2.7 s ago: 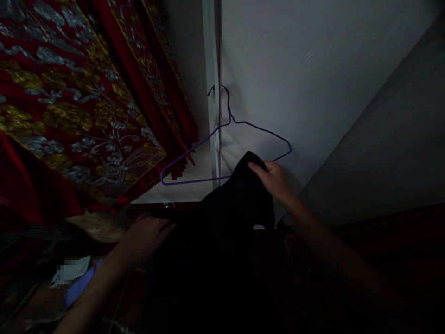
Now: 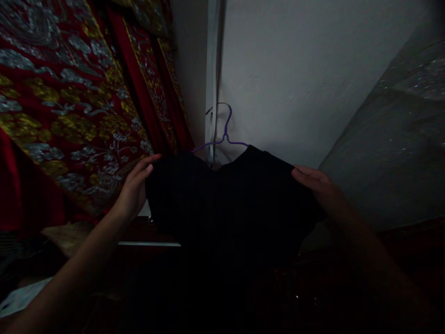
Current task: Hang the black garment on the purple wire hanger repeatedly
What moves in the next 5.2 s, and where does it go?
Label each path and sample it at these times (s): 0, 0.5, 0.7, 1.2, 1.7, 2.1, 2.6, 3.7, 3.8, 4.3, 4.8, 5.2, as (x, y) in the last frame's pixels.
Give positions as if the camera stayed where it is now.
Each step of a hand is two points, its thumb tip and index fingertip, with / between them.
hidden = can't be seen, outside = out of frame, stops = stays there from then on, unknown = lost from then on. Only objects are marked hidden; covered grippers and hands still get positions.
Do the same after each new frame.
black garment: (226, 223) (210, 263) (182, 263) (192, 233) (210, 231) (184, 223) (185, 226) (197, 224) (198, 223) (200, 224) (204, 225) (204, 233)
purple wire hanger: (226, 140) (201, 193) (174, 201) (190, 137) (209, 144) stops
left hand: (155, 166)/(160, 157) (205, 201)/(205, 186) (171, 219)/(155, 223) (109, 171)/(126, 166) (170, 217)/(167, 214) (157, 222)/(155, 220) (151, 225)/(146, 223) (205, 243)/(208, 244) (205, 243)/(208, 243) (201, 245)/(206, 246) (206, 243)/(212, 249) (210, 170)/(212, 168)
right hand: (286, 170)/(280, 175) outside/(201, 325) (233, 224)/(226, 204) (261, 145)/(256, 153) (279, 186)/(278, 182) (203, 213)/(203, 219) (199, 208)/(198, 221) (206, 227)/(211, 238) (206, 235)/(209, 244) (202, 237)/(207, 246) (205, 163)/(208, 172) (214, 169)/(219, 178)

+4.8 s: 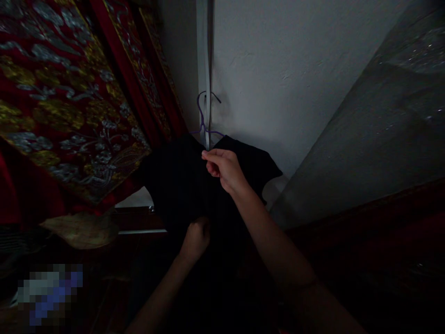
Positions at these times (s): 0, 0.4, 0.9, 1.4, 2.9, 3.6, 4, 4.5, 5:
black garment: (203, 209) (204, 214) (196, 212) (185, 206) (212, 233) (199, 234) (200, 226) (198, 229) (207, 223)
left hand: (206, 226)/(211, 230) (206, 155)/(208, 153) (203, 154)/(203, 157) (110, 154)/(115, 169) (197, 218)/(195, 222) (160, 213)/(159, 221) (153, 174)/(160, 171) (162, 155)/(173, 148) (159, 152)/(168, 146)
right hand: (200, 148)/(204, 158) (210, 154)/(216, 162) (205, 154)/(210, 161) (202, 196)/(206, 200) (231, 174)/(233, 173) (234, 176)/(233, 179) (224, 179)/(228, 184) (228, 235)/(209, 223) (257, 203)/(249, 185)

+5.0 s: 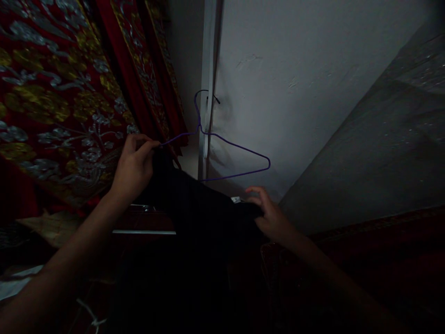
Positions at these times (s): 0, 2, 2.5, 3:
black garment: (198, 232) (225, 214) (212, 213) (220, 232)
purple wire hanger: (200, 132) (200, 131) (199, 130) (150, 149)
left hand: (153, 151)/(163, 146) (163, 149)/(158, 148) (155, 147)/(155, 150) (164, 143)/(167, 139)

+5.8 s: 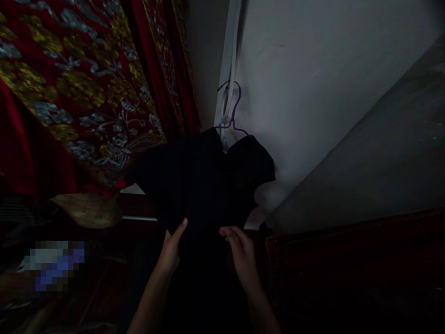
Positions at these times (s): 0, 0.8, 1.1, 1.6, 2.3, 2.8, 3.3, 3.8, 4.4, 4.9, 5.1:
black garment: (205, 209) (201, 200) (199, 200) (200, 201) (228, 209) (218, 198) (204, 220) (221, 255) (217, 244) (206, 230) (202, 231)
left hand: (184, 216)/(181, 212) (192, 229)/(194, 229) (181, 222)/(181, 220) (214, 237)/(217, 233) (225, 202)/(227, 187) (195, 126)/(192, 128) (175, 178)/(177, 184) (227, 195)/(229, 196) (211, 209)/(214, 209) (179, 207)/(170, 206) (177, 203)/(167, 206)
right hand: (230, 225)/(224, 225) (200, 229)/(201, 236) (209, 236)/(208, 242) (215, 235)/(214, 247) (240, 154)/(235, 171) (225, 182)/(224, 194) (212, 215)/(212, 227) (211, 214)/(215, 200) (223, 186)/(223, 189) (230, 163)/(226, 157) (225, 158)/(221, 152)

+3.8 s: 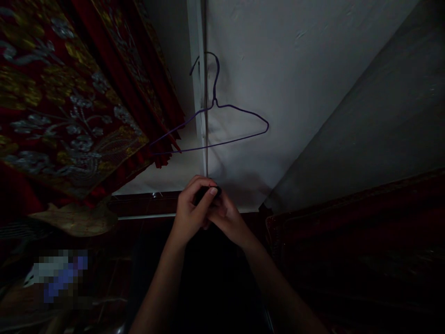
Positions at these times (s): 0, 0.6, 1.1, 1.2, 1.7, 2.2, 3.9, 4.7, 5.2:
black garment: (212, 250) (207, 240) (197, 226) (195, 226) (211, 211) (215, 208) (239, 193) (216, 224) (177, 249)
purple wire hanger: (215, 106) (215, 106) (215, 106) (215, 106) (227, 103) (209, 107) (215, 107) (180, 166) (110, 208)
left hand: (213, 188)/(216, 189) (199, 204)/(205, 203) (169, 205)/(159, 205) (167, 201)/(157, 205) (162, 174)/(153, 183) (170, 138)/(175, 132) (157, 150)/(159, 148) (185, 169)/(173, 149) (102, 233)/(120, 204)
right hand: (200, 209)/(205, 193) (206, 180)/(207, 182) (215, 152)/(210, 147) (211, 147)/(206, 141) (241, 152)/(256, 162) (265, 156)/(271, 132) unknown

